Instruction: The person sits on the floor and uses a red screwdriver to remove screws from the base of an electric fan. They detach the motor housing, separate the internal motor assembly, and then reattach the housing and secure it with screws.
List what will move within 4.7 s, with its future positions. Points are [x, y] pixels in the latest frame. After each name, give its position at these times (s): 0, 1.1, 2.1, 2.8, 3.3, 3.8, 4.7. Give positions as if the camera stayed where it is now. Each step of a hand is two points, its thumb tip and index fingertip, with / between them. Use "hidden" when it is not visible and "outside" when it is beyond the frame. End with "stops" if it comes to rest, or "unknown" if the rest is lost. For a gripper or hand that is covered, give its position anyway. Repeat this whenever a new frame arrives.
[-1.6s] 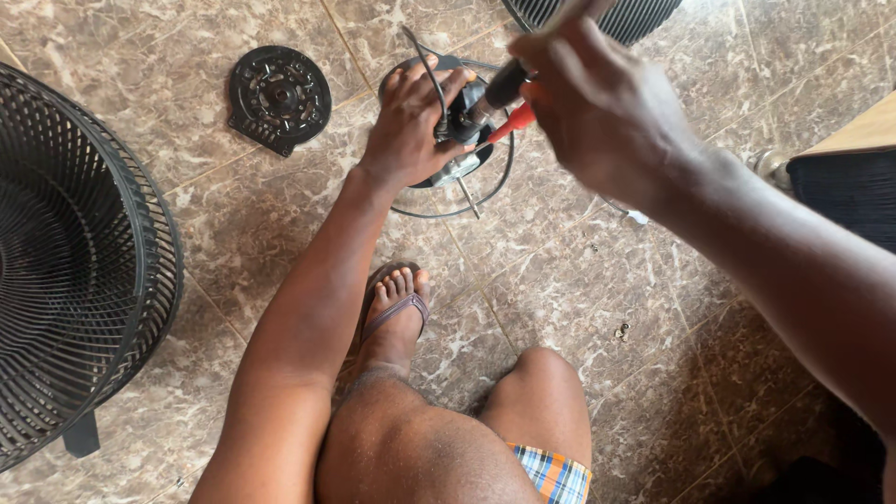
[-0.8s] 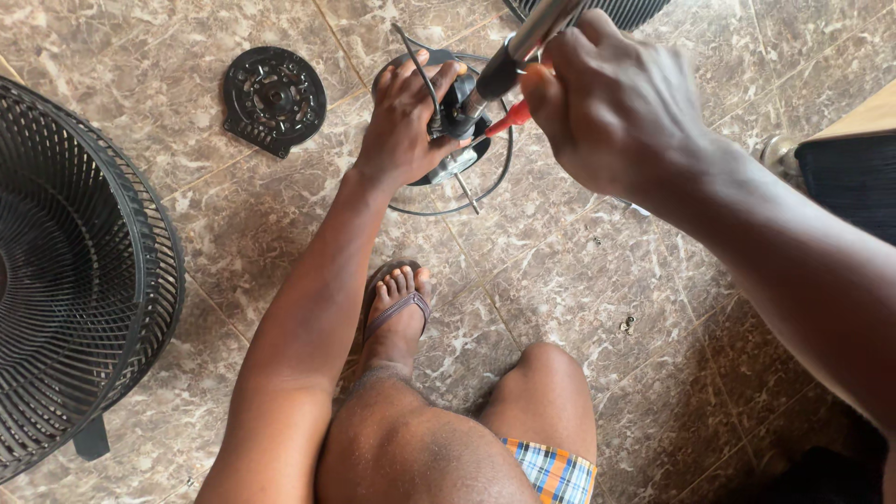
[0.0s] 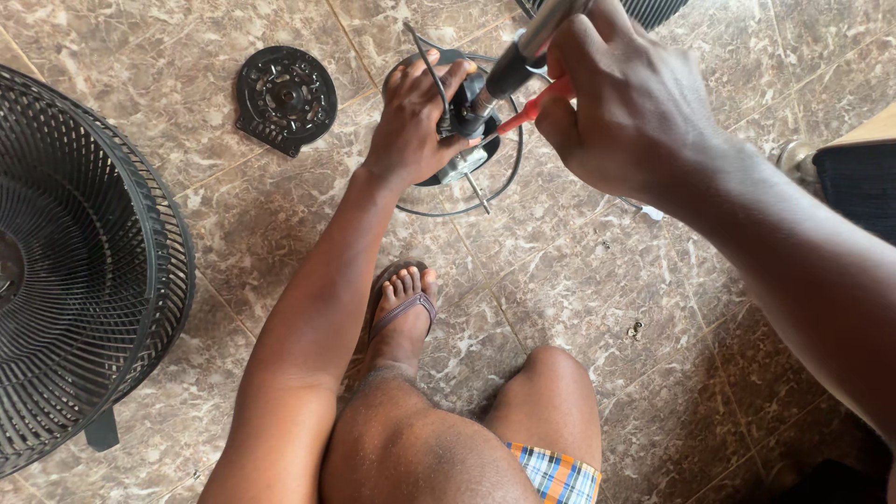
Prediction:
right hand: [570, 90]/[563, 61] [554, 72]/[566, 57] [540, 64]/[555, 42] [544, 86]/[563, 80] [549, 86]/[558, 66] [541, 76]/[543, 67] [543, 75]/[578, 61]

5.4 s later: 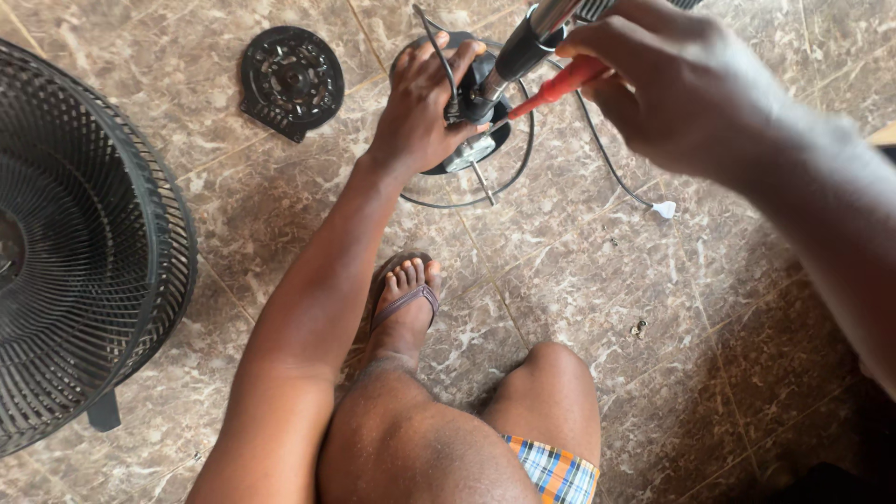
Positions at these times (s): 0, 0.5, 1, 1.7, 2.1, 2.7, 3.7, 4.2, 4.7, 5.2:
red screwdriver: [552, 90] [547, 107] [561, 110] [564, 103] [562, 108] [544, 98] [547, 86] [556, 109] [544, 108] [551, 99]
right hand: [573, 72]/[570, 52] [589, 49]/[586, 36] [577, 118]/[577, 83] [568, 98]/[561, 60] [570, 71]/[595, 59] [567, 74]/[590, 61] [550, 85]/[577, 69] [570, 80]/[594, 73] [567, 82]/[599, 77] [578, 54]/[581, 39]

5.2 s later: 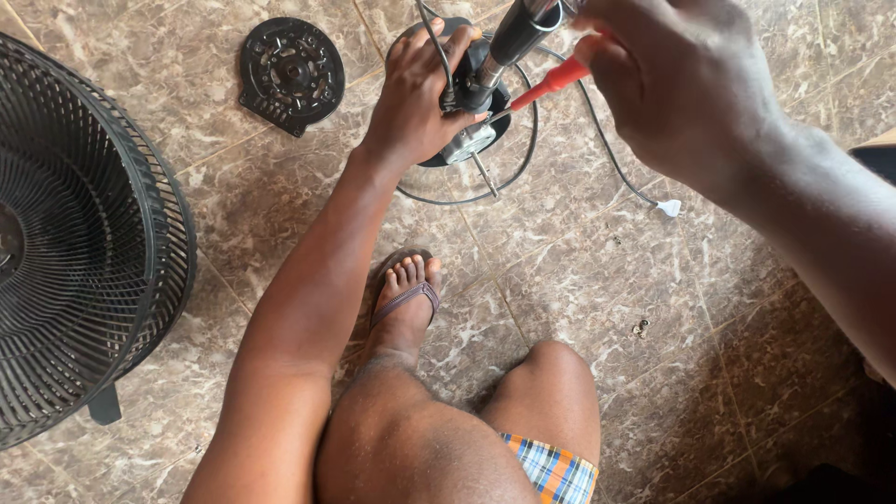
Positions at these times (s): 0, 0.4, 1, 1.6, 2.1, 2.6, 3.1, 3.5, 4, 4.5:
red screwdriver: [554, 80] [551, 72] [560, 76] [542, 91] [552, 78] [653, 109] [574, 167] stops
left hand: [484, 121]/[466, 29] [486, 119]/[474, 31] [485, 120]/[467, 26] [481, 125]/[471, 35] [482, 119]/[471, 31] [487, 122]/[473, 33] [487, 116]/[466, 28] [489, 115]/[467, 23] [484, 111]/[461, 21] [467, 70]/outside
right hand: [582, 41]/[586, 25] [594, 58]/[599, 28] [604, 28]/[607, 26] [538, 38]/[564, 14] [567, 73]/[601, 46] [774, 80]/[742, 136] [573, 209]/[596, 216] [491, 121]/[498, 121] [483, 121]/[494, 125] [486, 95]/[485, 93]

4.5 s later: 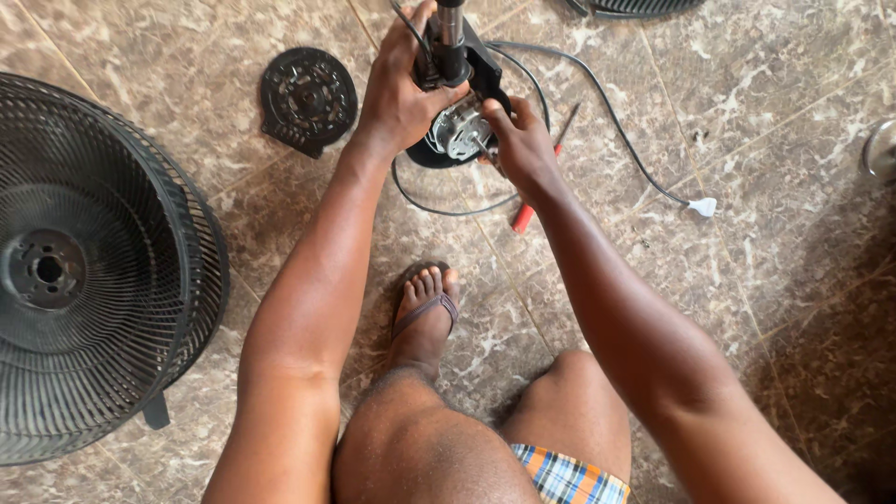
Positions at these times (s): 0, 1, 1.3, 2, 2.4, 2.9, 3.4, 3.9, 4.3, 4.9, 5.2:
fan motor housing with chrome pole and cord: [451, 112] [455, 156] [449, 153] [455, 147] [454, 145] [459, 147] [458, 102] stops
left hand: [467, 84]/outside [487, 139]/[499, 92] [445, 92]/[400, 49] [453, 158]/[412, 95] [456, 155]/[412, 83] [449, 152]/[418, 82] [474, 192]/[451, 188] [648, 405]/[604, 340] [543, 281]/[526, 247] [483, 333]/[465, 298] [453, 314]/[431, 281]
right hand: [490, 106]/[493, 103] [481, 187]/[477, 195] [544, 117]/[557, 94] [540, 135]/[542, 124] [540, 142]/[540, 134] [536, 156]/[536, 122] [594, 223]/[584, 224] [629, 305]/[620, 301] [587, 330]/[579, 320] [500, 420]/[502, 408] [502, 374]/[505, 370]

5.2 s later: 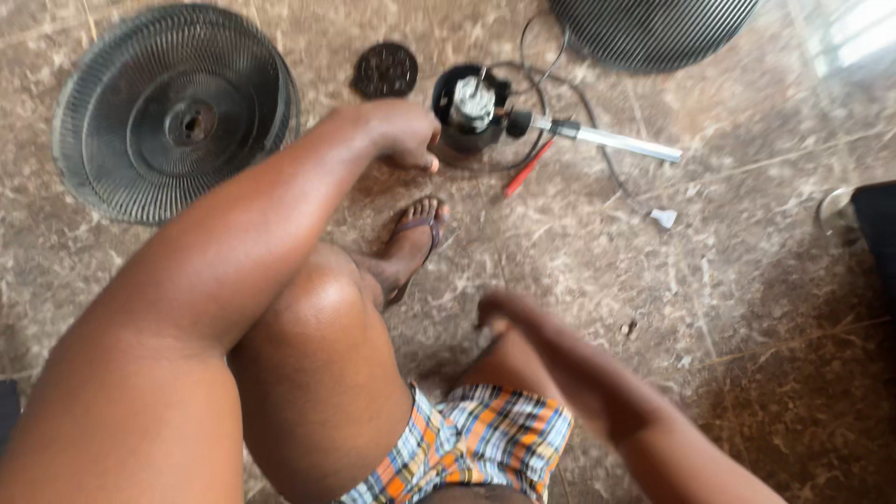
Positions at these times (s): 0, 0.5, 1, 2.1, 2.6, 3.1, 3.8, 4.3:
round black perforated motor cover: [385, 73] [385, 73] [385, 73] [470, 65] [510, 97] [508, 99] [511, 112] [510, 112]
left hand: [431, 173]/[425, 152] [423, 94]/[412, 89] [408, 51]/[383, 22] outside [482, 8]/[480, 11] [489, 2]/[485, 4] [491, 24]/[481, 13] [492, 25]/[483, 9]
right hand: [481, 323]/[487, 325] [527, 124]/[514, 114] [504, 98]/[492, 93] [496, 36]/[502, 29] [544, 35]/[541, 29] [546, 41]/[544, 41] [537, 60]/[546, 58] [520, 81]/[545, 75]

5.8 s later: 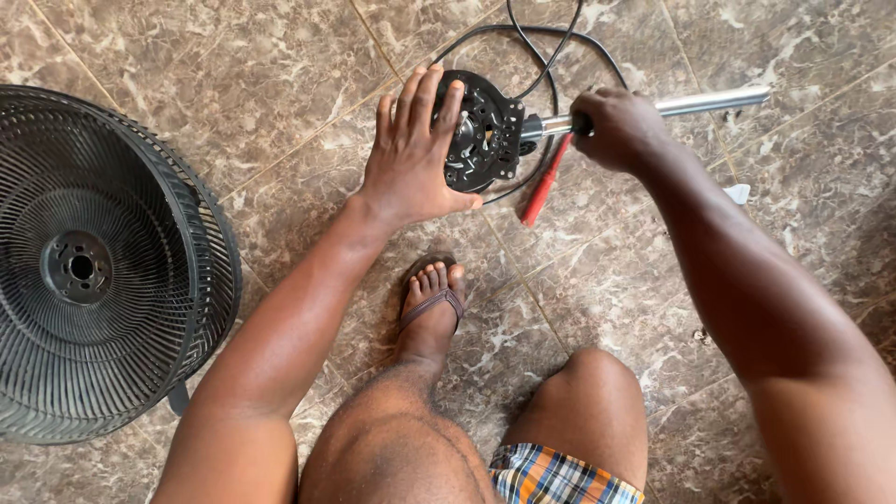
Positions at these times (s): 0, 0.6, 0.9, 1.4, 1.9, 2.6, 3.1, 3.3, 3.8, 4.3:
fan motor housing with chrome pole and cord: [463, 140] [469, 99] [470, 98] [463, 97] [445, 113] [441, 117] [442, 109] [442, 113] [447, 127] [490, 126]
round black perforated motor cover: [466, 130] [471, 85] [465, 88] [465, 83] [459, 88] [455, 93] [455, 85] [456, 88] [455, 114] [467, 130]
left hand: [473, 205]/[451, 79] [448, 168]/[463, 43] [436, 161]/[452, 46] [437, 161]/[435, 35] [429, 106]/[392, 50] [409, 80]/[401, 50] [425, 25]/[407, 49] [426, 25]/[406, 49] [420, 54]/[411, 70] [439, 78]/[427, 94]
right hand: [578, 129]/[579, 123] [584, 137]/[585, 137] [553, 162]/[581, 163] [539, 107]/[551, 90] [518, 96]/[523, 65] [512, 84]/[520, 71] [511, 69]/[514, 63] [509, 74]/[514, 75] [481, 66]/[483, 54] [494, 86]/[496, 77]

